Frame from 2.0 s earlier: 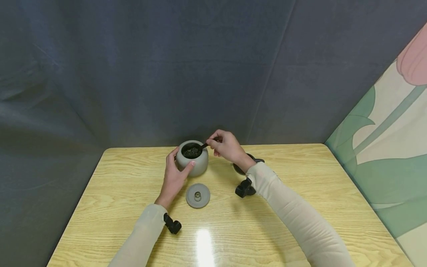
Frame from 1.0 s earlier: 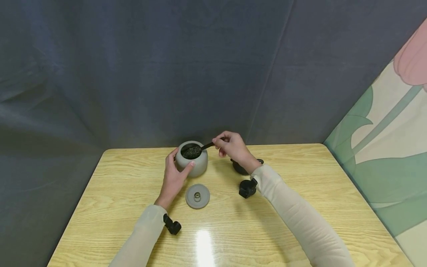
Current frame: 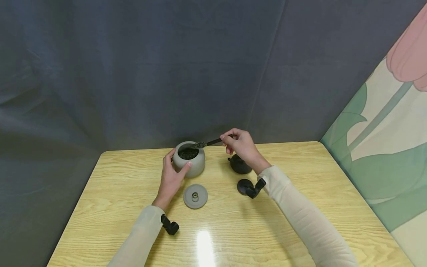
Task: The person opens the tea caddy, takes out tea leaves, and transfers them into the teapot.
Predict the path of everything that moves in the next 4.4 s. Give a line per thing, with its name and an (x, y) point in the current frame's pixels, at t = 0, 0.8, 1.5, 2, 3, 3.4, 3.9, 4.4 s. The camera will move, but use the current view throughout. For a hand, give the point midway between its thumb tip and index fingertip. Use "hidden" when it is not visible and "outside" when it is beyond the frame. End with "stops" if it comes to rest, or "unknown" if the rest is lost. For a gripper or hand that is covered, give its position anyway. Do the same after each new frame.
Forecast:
dark tea scoop: (211, 142) (225, 142) (239, 144) (251, 148) (259, 158) (258, 157) (256, 155) (255, 154)
right hand: (226, 138) (240, 137) (254, 141) (266, 145) (274, 155) (272, 155) (266, 153) (264, 152)

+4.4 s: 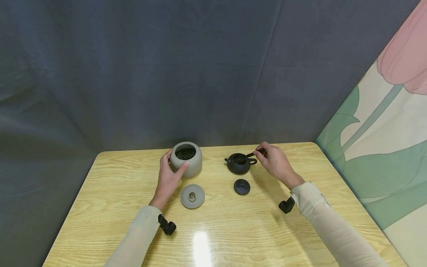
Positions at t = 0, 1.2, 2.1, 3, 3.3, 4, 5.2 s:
dark tea scoop: (252, 154) (263, 158) (282, 163) (290, 169) (288, 171) (281, 172) (282, 170)
right hand: (260, 152) (277, 155) (296, 163) (303, 171) (299, 176) (292, 182) (290, 182)

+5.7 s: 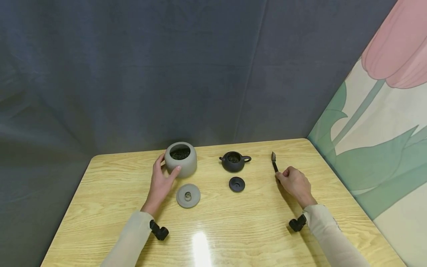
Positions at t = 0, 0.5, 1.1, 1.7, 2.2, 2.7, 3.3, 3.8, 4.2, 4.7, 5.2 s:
small dark teapot lid: (237, 184) (237, 184) (237, 184) (237, 184) (237, 184) (235, 184) (235, 183) (239, 181) (246, 163) (237, 155) (232, 157)
left hand: (177, 160) (177, 171) (194, 181) (220, 179) (229, 169) (230, 160) (232, 158) (235, 158) stops
right hand: (285, 177) (284, 176) (276, 177) (265, 179) (248, 186) (243, 187) (241, 183) (246, 180) (253, 164) (243, 153) (239, 154)

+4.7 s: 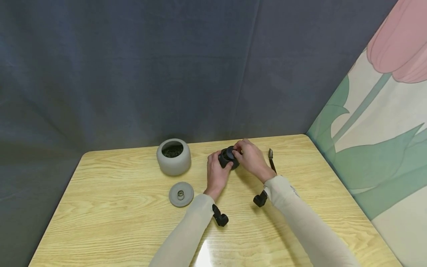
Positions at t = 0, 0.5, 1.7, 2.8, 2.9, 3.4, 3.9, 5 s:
left hand: (231, 156) (231, 156) (229, 157) (220, 182) (217, 181) (192, 183) (181, 182) (169, 157)
right hand: (238, 151) (235, 152) (238, 154) (237, 171) (234, 171) (217, 177) (203, 182) (182, 195)

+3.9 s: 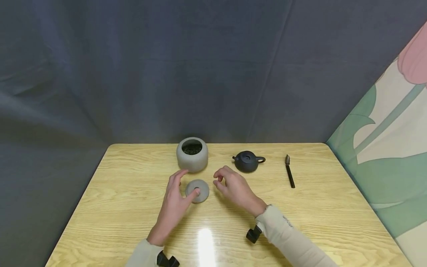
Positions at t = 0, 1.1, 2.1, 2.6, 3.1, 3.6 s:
round gray tea caddy lid: (197, 191) (197, 191) (193, 191) (196, 191) (204, 178) (208, 158)
left hand: (198, 179) (188, 155) (193, 148) stops
right hand: (219, 181) (198, 192) (199, 189) (202, 188) (210, 175) (214, 155)

